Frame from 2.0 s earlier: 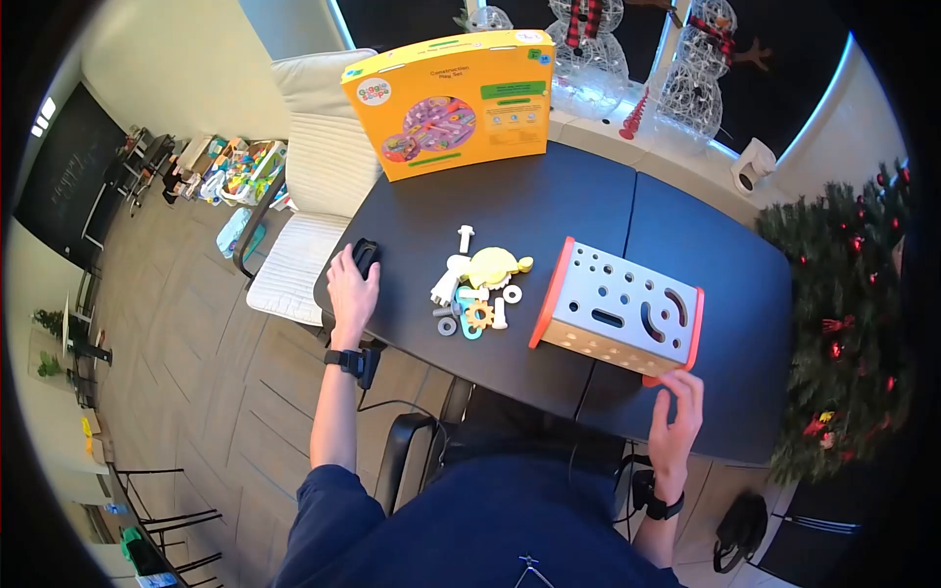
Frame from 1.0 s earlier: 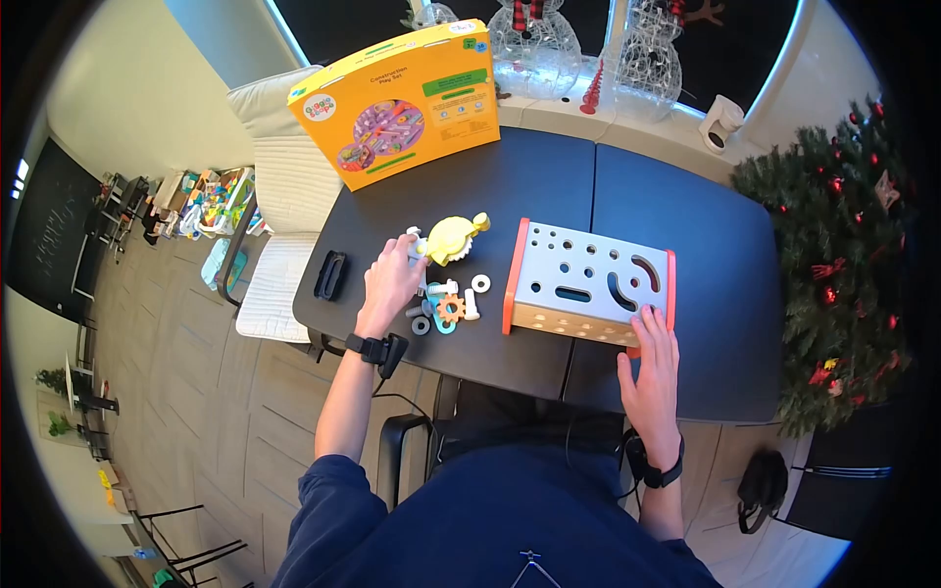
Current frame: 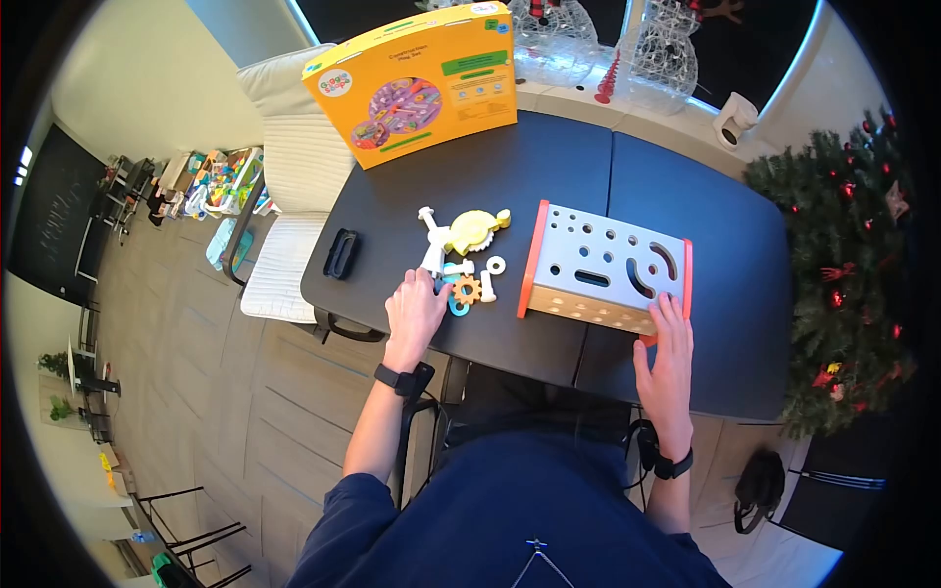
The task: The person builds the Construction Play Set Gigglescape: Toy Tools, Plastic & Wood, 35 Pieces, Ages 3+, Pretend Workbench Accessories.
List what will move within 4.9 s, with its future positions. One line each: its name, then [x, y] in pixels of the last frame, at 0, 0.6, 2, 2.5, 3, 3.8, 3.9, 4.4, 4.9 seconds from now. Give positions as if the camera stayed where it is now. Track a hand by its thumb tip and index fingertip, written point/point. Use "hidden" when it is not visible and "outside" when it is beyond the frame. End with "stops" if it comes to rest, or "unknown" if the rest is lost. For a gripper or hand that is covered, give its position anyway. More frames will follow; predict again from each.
wooden toy toolbox with red ends: [606, 272] [606, 272] [602, 264] [601, 262] [633, 293] [579, 313] [581, 317] [574, 325] [574, 325]
gray toy bolt: hidden [563, 340] [622, 313] [621, 311] [689, 323] [609, 342] [606, 344] [598, 355] [597, 353]
left hand: [449, 287]/[427, 285] [558, 361]/[553, 347] [579, 397]/[586, 386] [581, 388]/[587, 381] [563, 351]/[559, 305] [543, 351]/[548, 310] [543, 350]/[546, 304] [491, 314]/[487, 292] [446, 310]/[434, 294]
right hand: [643, 342]/[655, 304] [593, 377]/[603, 345] [625, 323]/[648, 289] [618, 320]/[645, 292] [700, 320]/[673, 311] [633, 340]/[623, 343] [630, 340]/[618, 344] [621, 352]/[613, 354] [623, 347]/[613, 351]

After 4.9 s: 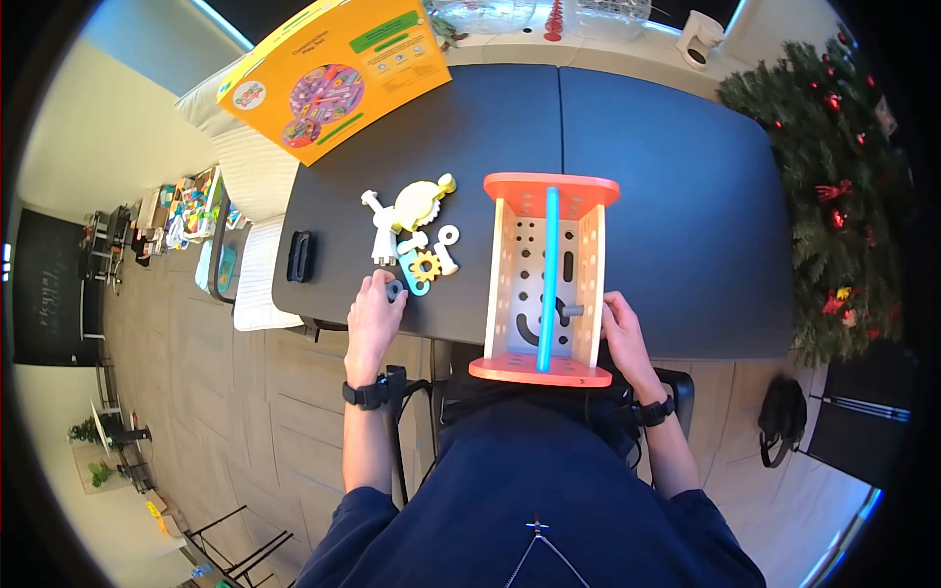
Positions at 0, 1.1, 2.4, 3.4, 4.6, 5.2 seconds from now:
gray toy bolt: [573, 310] [574, 309] [598, 312] stops
gray toy nut: [394, 290] [557, 304] [572, 309] hidden hidden hidden
left hand: [404, 293]/[390, 279] [538, 311]/[549, 297] [568, 320]/[565, 302] [579, 319]/[574, 302] stops

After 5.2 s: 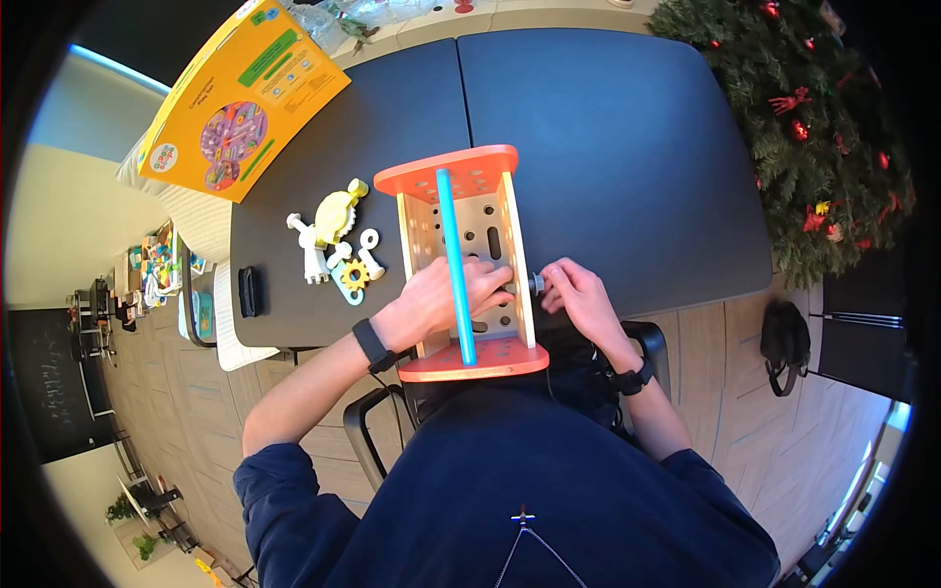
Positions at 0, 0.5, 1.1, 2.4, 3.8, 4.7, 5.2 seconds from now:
right hand: [546, 274]/[541, 278] [543, 293]/[545, 274] [538, 268]/[537, 275] [536, 271]/[533, 280] [535, 272]/[537, 283] [534, 264]/[532, 289] [535, 290]/[538, 272]

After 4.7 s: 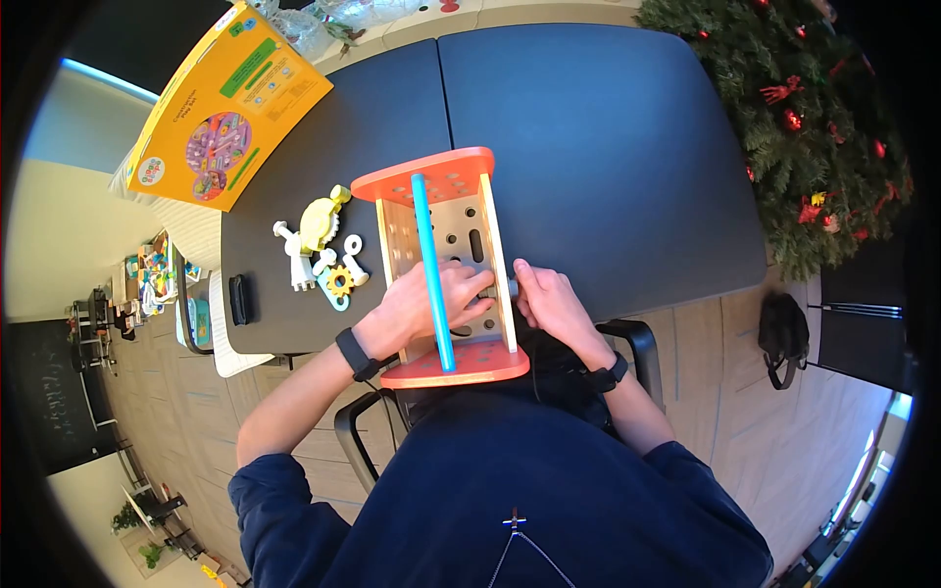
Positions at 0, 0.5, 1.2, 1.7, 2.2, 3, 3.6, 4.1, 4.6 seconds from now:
right hand: [516, 266]/[516, 291] [517, 292]/[519, 274] [521, 288]/[522, 305] [515, 295]/[517, 279] [518, 297]/[522, 314] [518, 285]/[520, 288] [518, 299]/[515, 279] [519, 267]/[521, 305] [497, 286]/[520, 277]

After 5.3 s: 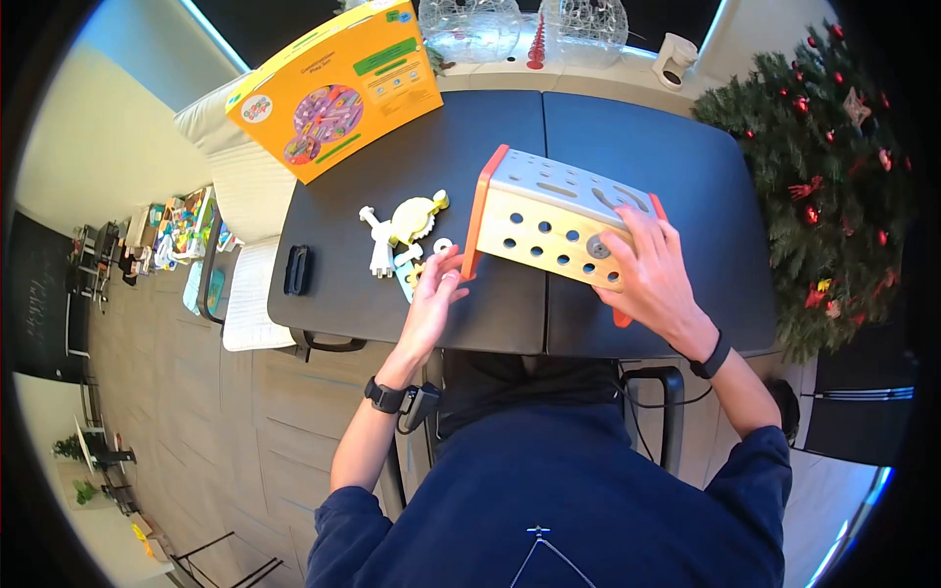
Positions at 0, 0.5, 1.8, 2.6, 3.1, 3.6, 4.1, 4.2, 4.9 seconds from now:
wooden toy toolbox with red ends: [565, 228] [550, 235] stops
gray toy bolt: [598, 245] [576, 280] stops
white toy bolt: [441, 271] [441, 271] [450, 282] [461, 277] [461, 274] [462, 271] [457, 273] [456, 273] [449, 276]
left hand: [456, 272]/[458, 249] [434, 302]/[428, 274] [437, 291]/[440, 271] [455, 289]/[458, 259] [460, 281]/[456, 264] [459, 280]/[453, 268] [460, 281]/[451, 271] [460, 282]/[451, 272] [448, 280]/[436, 268]
right hand: [605, 285]/[605, 236] [592, 288]/[575, 271] [523, 350]/[522, 338] [511, 358]/[510, 342] [506, 353]/[507, 340] [510, 350]/[510, 340] stops

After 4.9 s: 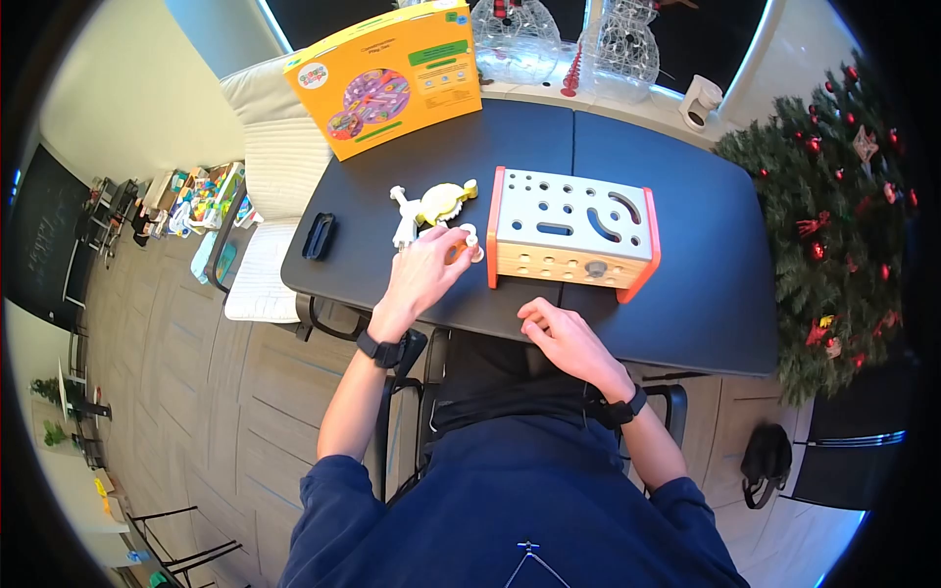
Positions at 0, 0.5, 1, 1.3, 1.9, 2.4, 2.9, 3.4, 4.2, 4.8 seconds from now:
orange toy gear: [454, 253] [495, 288] [499, 281] [537, 294] [554, 308] [553, 296] [548, 287] [546, 279] [547, 271] [548, 268]
white toy bolt: [473, 248] [518, 285] [544, 298] [538, 303] [547, 315] [549, 287] [550, 278] stops
left hand: [473, 250]/[462, 240] [503, 291]/[510, 268] [502, 274]/[510, 256] [532, 291]/[546, 279] [546, 292]/[565, 295] [540, 289]/[547, 260] [551, 303]/[557, 233] [541, 293]/[542, 229] [547, 281]/[540, 233] [547, 277]/[542, 232]
right hand: [527, 324]/[525, 315] [528, 301]/[521, 276] [549, 308]/[560, 286] [536, 317]/[554, 293] [550, 320]/[561, 301] [548, 305]/[558, 298] [553, 297]/[560, 288] [552, 295]/[557, 280] [556, 285]/[540, 276] [558, 277]/[539, 275]

